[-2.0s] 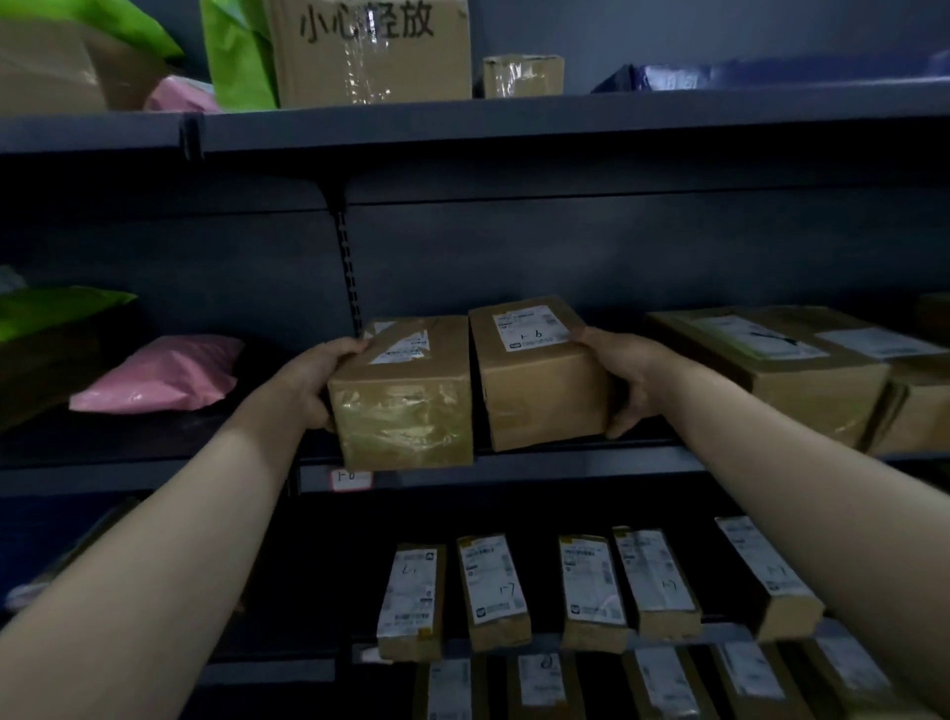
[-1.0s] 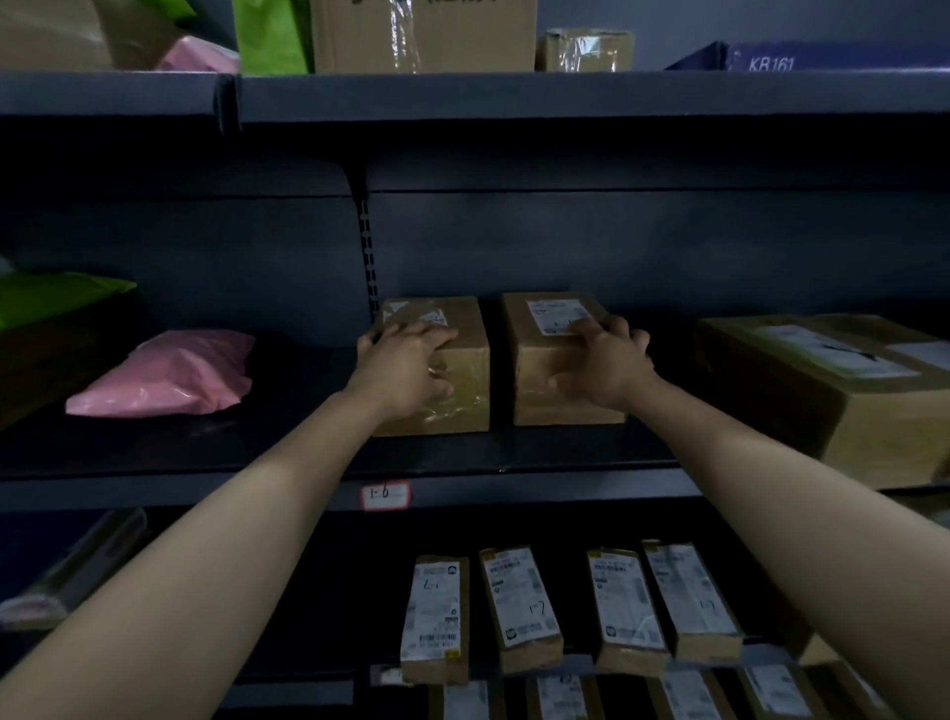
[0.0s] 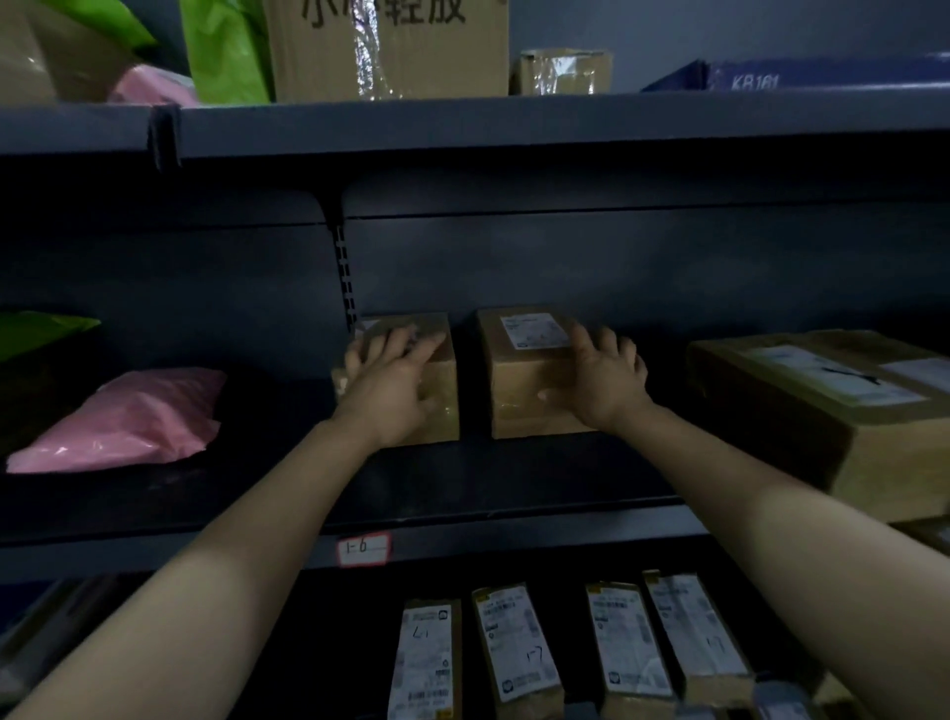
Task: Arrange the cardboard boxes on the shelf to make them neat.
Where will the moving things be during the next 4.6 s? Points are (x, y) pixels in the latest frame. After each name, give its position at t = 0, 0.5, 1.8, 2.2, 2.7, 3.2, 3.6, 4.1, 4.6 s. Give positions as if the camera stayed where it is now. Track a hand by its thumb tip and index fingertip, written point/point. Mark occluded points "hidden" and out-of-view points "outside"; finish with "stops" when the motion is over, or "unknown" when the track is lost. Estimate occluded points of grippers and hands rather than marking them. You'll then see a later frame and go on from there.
taped cardboard box with marked label: (824, 419) (824, 419) (713, 370) (692, 362) (677, 367) stops
low taped cardboard box: (908, 371) (908, 371) (852, 367) (848, 366) (861, 379) stops
left hand: (437, 394)/(440, 327) (786, 412)/(796, 333) (740, 394)/(759, 331) (714, 384)/(735, 322) outside outside outside outside outside
right hand: (542, 388)/(567, 314) (847, 358)/(868, 299) (873, 403)/(834, 344) (870, 404)/(835, 342) outside outside outside outside outside

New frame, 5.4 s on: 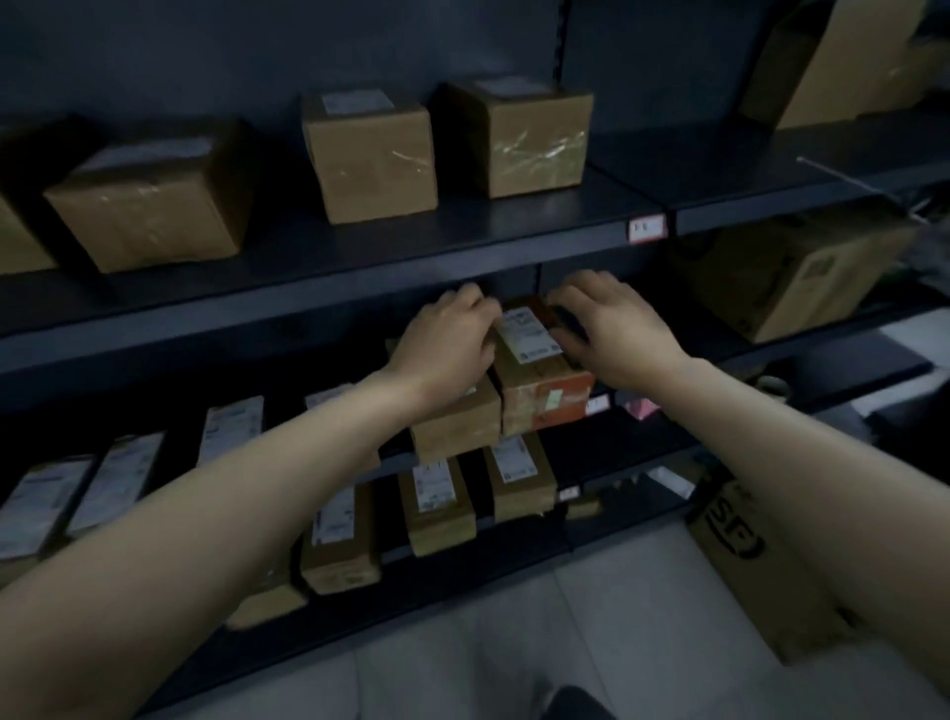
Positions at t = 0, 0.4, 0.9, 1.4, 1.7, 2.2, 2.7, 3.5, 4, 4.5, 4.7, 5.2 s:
small narrow labelled box: (37, 512) (37, 512) (37, 512) (37, 512) (37, 512) (37, 512) (37, 512) (37, 512) (37, 512) (49, 512) (62, 506) (98, 444)
small narrow labelled box: (116, 487) (116, 487) (116, 487) (116, 487) (116, 487) (116, 487) (116, 487) (116, 487) (116, 487) (122, 487) (141, 478) (177, 422)
tall narrow labelled box: (230, 434) (230, 434) (230, 434) (230, 434) (230, 434) (230, 434) (234, 451) (241, 388) (252, 380) stops
small flat labelled box: (332, 404) (332, 404) (332, 404) (332, 404) (332, 404) (332, 404) (335, 429) (343, 372) (333, 360) (348, 359) stops
long brown cardboard box: (453, 408) (446, 384) (432, 360) (425, 351) (424, 343) (424, 335) stops
brown and orange cardboard box: (537, 368) (529, 359) (520, 341) (512, 328) (511, 320) (520, 314) (520, 314) (520, 314) (520, 314) (520, 314) (520, 314) hidden
left hand: (494, 334)/(497, 317) (453, 418)/(467, 380) (436, 380)/(455, 352) (425, 360)/(439, 332) (417, 365)/(437, 325) (393, 384)/(396, 343) (236, 495)/(237, 447) (232, 403)/(241, 376) (195, 420)/(201, 380) outside/(12, 508) (0, 566)/(23, 514) (63, 477)/(77, 439)
right hand: (556, 330)/(554, 298) (551, 397)/(535, 350) (538, 367)/(517, 326) (526, 341)/(508, 304) (529, 338)/(511, 299) (465, 371)/(448, 328) (343, 470)/(327, 421) (330, 395)/(317, 366) (279, 406)/(273, 365) (75, 536)/(81, 478) (98, 536)/(89, 485) (154, 460)/(131, 421)

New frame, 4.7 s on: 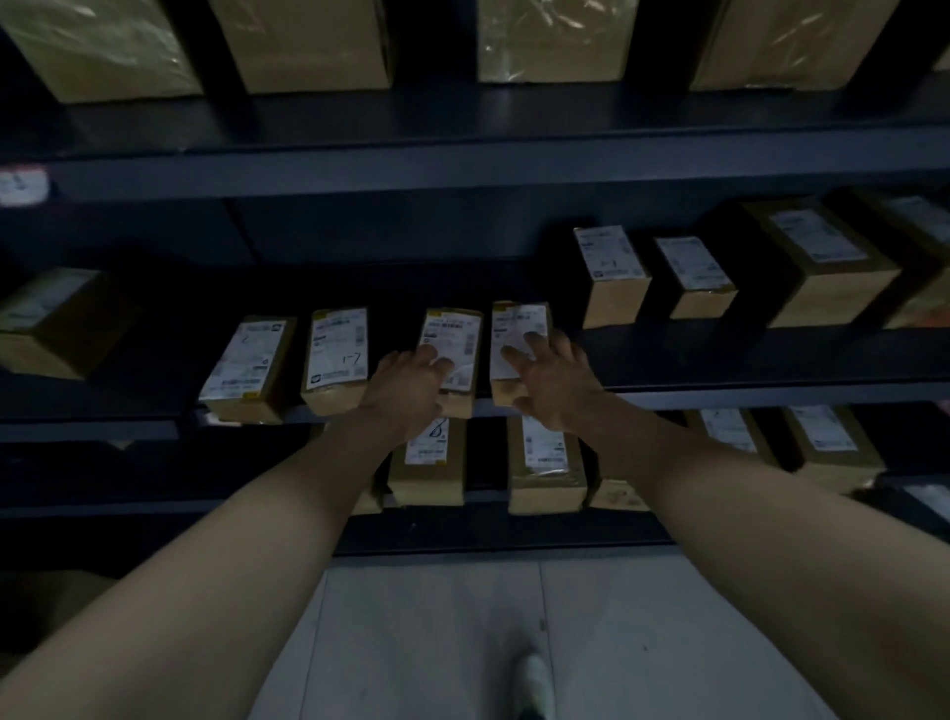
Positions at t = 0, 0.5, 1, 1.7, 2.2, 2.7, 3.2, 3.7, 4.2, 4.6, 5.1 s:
small narrow labelled box: (246, 368) (246, 368) (246, 368) (265, 366) (279, 311) (279, 290) stops
small narrow labelled box: (335, 358) (335, 358) (335, 358) (340, 356) (355, 301) (360, 280) stops
small narrow labelled box: (448, 358) (451, 310) (447, 285) (455, 284) stops
small narrow labelled box: (520, 349) (522, 304) (517, 279) (531, 283) stops
labelled cardboard box: (364, 497) (364, 497) (364, 497) (364, 497) (364, 497) (364, 497) (364, 497) (335, 463) (346, 440) (344, 423) (345, 424)
cardboard box with label marked 8: (427, 460) (427, 460) (427, 460) (427, 460) (427, 460) (427, 460) (427, 460) (424, 452) (428, 430) (427, 410) (443, 428)
left hand: (439, 398)/(449, 356) (451, 331)/(458, 298) (440, 299)/(446, 274) (244, 397)/(257, 359) (259, 329)/(273, 300) (264, 312)/(274, 278) (287, 450)/(306, 427) (340, 498)/(348, 462) (377, 466)/(367, 426) (369, 443)/(364, 404) (435, 440)/(436, 408)
right hand: (518, 394)/(505, 343) (525, 334)/(508, 291) (511, 317)/(497, 263) (334, 397)/(321, 352) (348, 329)/(334, 295) (337, 313)/(333, 280) (343, 470)/(334, 444) (400, 499)/(396, 461) (423, 459)/(407, 427) (427, 432)/(410, 399) (458, 435)/(453, 405)

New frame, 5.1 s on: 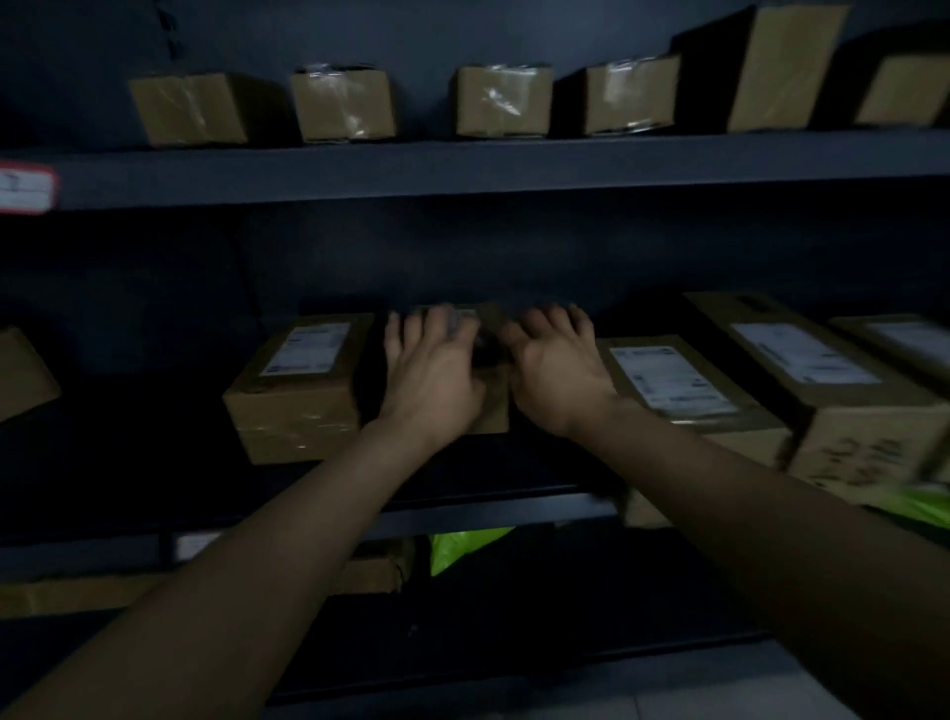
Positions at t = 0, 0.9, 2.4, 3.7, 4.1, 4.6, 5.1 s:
taped labelled cardboard box: (690, 416) (655, 403) (614, 363) (614, 363) (614, 363) (611, 360) (595, 361)
cardboard box with Chinese characters: (824, 389) (787, 376) (764, 358) (764, 358) (764, 358) (773, 366) (754, 363)
yellow-taped labelled cardboard box: (908, 356) (908, 356) (929, 393) (854, 342) (887, 341) stops
taped labelled cardboard box: outside outside outside (927, 329) outside outside outside
left hand: (472, 373)/(472, 311) (671, 429)/(686, 362) outside (921, 358)/(927, 308) (945, 345)/outside (733, 351)/(709, 326) (661, 380)/(652, 341)
right hand: (511, 366)/(500, 314) (784, 422)/(761, 339) outside outside outside (827, 372)/(808, 307) (774, 398)/(764, 328)

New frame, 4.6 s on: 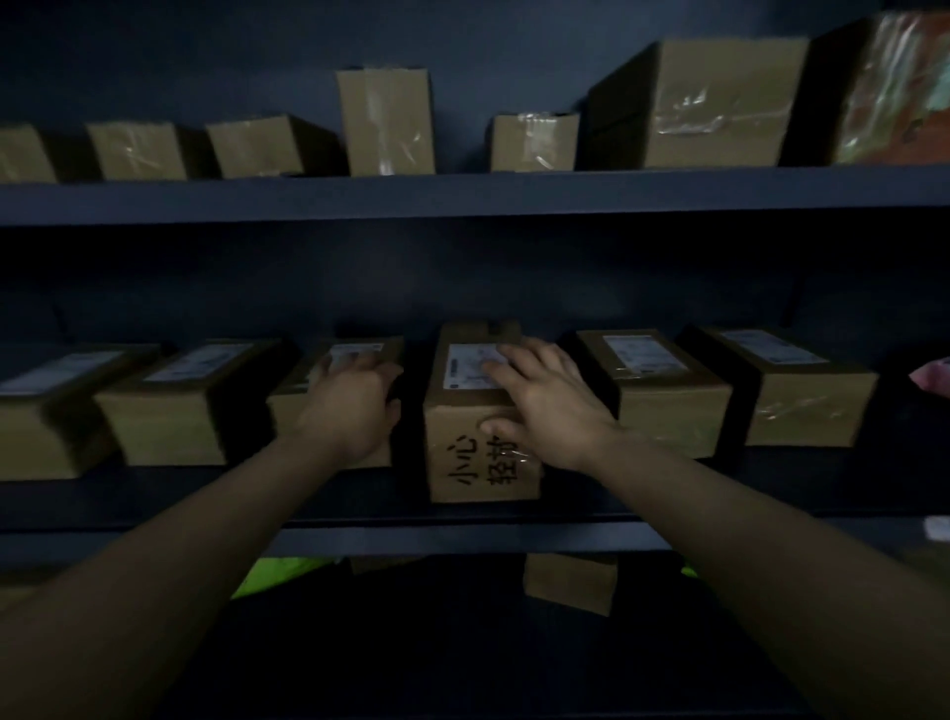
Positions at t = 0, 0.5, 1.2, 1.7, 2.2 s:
cardboard box with label marked 8: (190, 401) (190, 401) (190, 401) (190, 401) (222, 400)
taped labelled cardboard box: (338, 398) (345, 398) (335, 395) (317, 393) (333, 395)
cardboard box with Chinese characters: (481, 411) (478, 408) (462, 410) (451, 410) (448, 398)
left hand: (398, 392)/(398, 366) (347, 419)/(360, 379) (360, 422)/(362, 378) (350, 396)/(367, 354) (191, 436)/(196, 393)
right hand: (482, 418)/(480, 350) (452, 444)/(458, 371) (425, 426)/(436, 359) (408, 402)/(409, 339) (310, 437)/(306, 376)

